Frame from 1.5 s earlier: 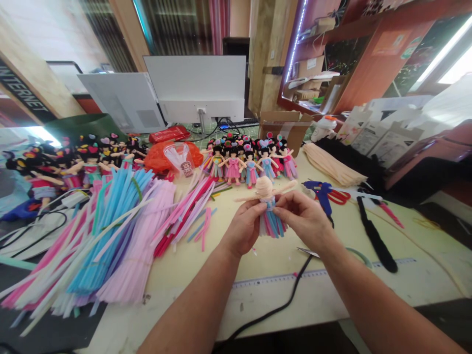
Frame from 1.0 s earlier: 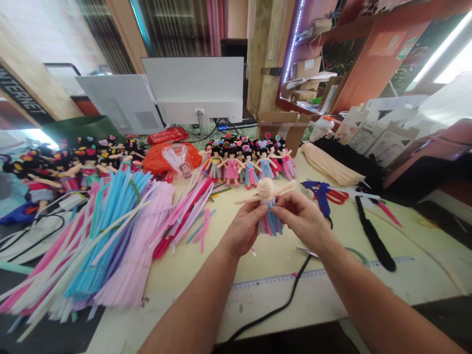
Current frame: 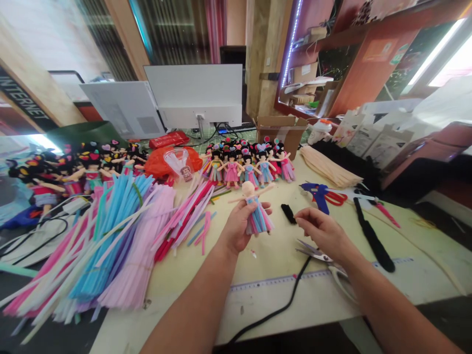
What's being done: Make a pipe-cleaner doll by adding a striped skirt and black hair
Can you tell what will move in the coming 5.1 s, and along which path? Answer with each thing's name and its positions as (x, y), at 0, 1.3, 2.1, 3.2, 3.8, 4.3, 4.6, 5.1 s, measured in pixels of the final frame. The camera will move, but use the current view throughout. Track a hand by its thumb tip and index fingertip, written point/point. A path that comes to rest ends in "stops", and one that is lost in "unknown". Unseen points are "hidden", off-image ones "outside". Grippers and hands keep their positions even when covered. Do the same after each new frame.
pipe-cleaner doll with striped skirt: (255, 207) (243, 209) (242, 209) (244, 211) (249, 216) (253, 211) stops
bunch of short black pipe cleaners: (288, 213) (287, 215) (279, 209) (267, 200) (300, 208) (288, 206) (277, 203) (250, 199)
left hand: (256, 203)/(258, 201) (250, 200)/(248, 199) (251, 201)/(248, 200) (248, 199)/(244, 206) (248, 207)/(237, 198) (242, 201)/(226, 184) (264, 209)/(265, 206) (249, 203)/(248, 200)
right hand: (297, 220)/(295, 221) (292, 216)/(292, 219) (282, 209)/(286, 213) (258, 204)/(262, 208) (292, 206)/(295, 210) (278, 207)/(273, 197) (264, 206)/(264, 198) (258, 198)/(255, 199)

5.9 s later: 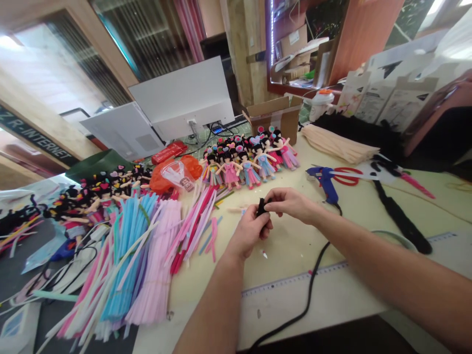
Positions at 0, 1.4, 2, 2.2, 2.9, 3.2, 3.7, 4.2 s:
bunch of short black pipe cleaners: (261, 209) (271, 212) (269, 212) (269, 212) (270, 216) (246, 204) (254, 207) (248, 206)
left hand: (271, 213)/(268, 213) (275, 217)/(276, 225) (273, 216)/(277, 223) (273, 216)/(275, 225) (278, 215)/(278, 223) (251, 200)/(256, 203) (260, 203)/(267, 205) (248, 200)/(254, 200)
right hand: (262, 208)/(264, 206) (269, 202)/(267, 209) (268, 209)/(270, 213) (270, 203)/(270, 206) (269, 202)/(270, 205) (267, 199)/(268, 204) (258, 217)/(262, 224) (257, 219)/(261, 224)

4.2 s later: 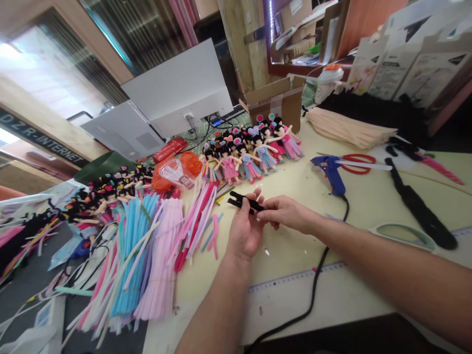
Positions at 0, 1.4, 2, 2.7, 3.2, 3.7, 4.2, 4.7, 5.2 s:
pipe-cleaner doll with striped skirt: (246, 214) (246, 214) (246, 214) (246, 214) (246, 214) (246, 214) (246, 214) (250, 216) (241, 202)
bunch of short black pipe cleaners: (246, 204) (227, 201) (234, 202) (241, 203) (245, 204) (266, 209) (284, 195) (292, 196) hidden
left hand: (246, 197)/(252, 198) (229, 194)/(233, 194) (237, 198)/(239, 198) unknown
right hand: (256, 217)/(260, 221) (271, 218)/(272, 220) (249, 83)/(261, 79) (250, 87)/(253, 86) (225, 135)/(227, 136) (264, 213)/(262, 210) (272, 197)/(280, 198) (293, 194)/(286, 185) (279, 200)/(280, 201)

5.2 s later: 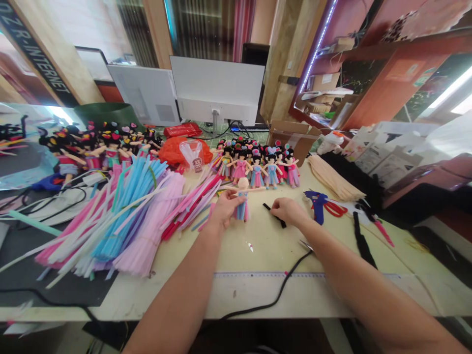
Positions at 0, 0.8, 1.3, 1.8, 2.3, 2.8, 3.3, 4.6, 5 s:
pipe-cleaner doll with striped skirt: (242, 201) (240, 203) (242, 204) (239, 203) (239, 205) (240, 206) (241, 207) (253, 212) (256, 205)
short black pipe cleaner piece: (274, 214) (260, 211) (260, 210) (260, 210) (259, 211) (256, 211) (257, 211) (260, 223) (260, 223)
left hand: (247, 197)/(238, 195) (255, 198)/(247, 194) (257, 199)/(249, 195) (253, 197)/(246, 193) (254, 198)/(247, 195) (254, 200)/(248, 197) (257, 202)/(249, 199) (255, 211)/(258, 209) (252, 210)/(254, 211)
right hand: (272, 211)/(273, 212) (259, 203)/(260, 208) (258, 211)/(260, 213) (259, 212)/(256, 211) (258, 212)/(257, 212) (257, 214)/(255, 215) (257, 215)/(254, 214) (263, 204)/(257, 205) (264, 195)/(261, 199)

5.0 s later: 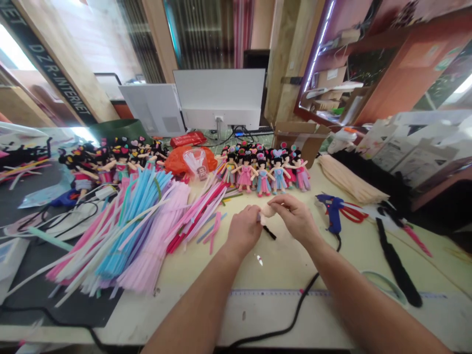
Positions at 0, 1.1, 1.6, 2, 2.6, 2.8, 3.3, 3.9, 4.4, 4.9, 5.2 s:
pipe-cleaner doll with striped skirt: (264, 211) (251, 213) (241, 207) (249, 211) (248, 210) (251, 211) (248, 211) (254, 215) stops
blue hot glue gun: (332, 208) (332, 208) (332, 208) (332, 208) (327, 174) (310, 185) (296, 190) (297, 202) (300, 200) stops
left hand: (259, 218)/(261, 219) (245, 192)/(259, 202) (245, 198)/(247, 197) (254, 204)/(255, 201) (255, 204)/(255, 202) (259, 205)/(257, 202) (258, 206)/(256, 203) (265, 215)/(264, 210) (266, 216)/(260, 212) stops

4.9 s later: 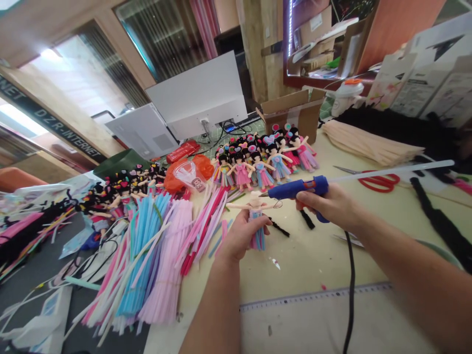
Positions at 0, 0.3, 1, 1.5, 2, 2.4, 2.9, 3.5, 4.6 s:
blue hot glue gun: (303, 191) (303, 191) (304, 191) (305, 191) (306, 190) (307, 190) (308, 189) (310, 187) (312, 187)
right hand: (293, 195)/(300, 208) (293, 196)/(302, 210) (292, 196)/(304, 211) (293, 196)/(305, 210) (293, 195)/(306, 209) (294, 194)/(308, 209) (295, 193)/(310, 208) stops

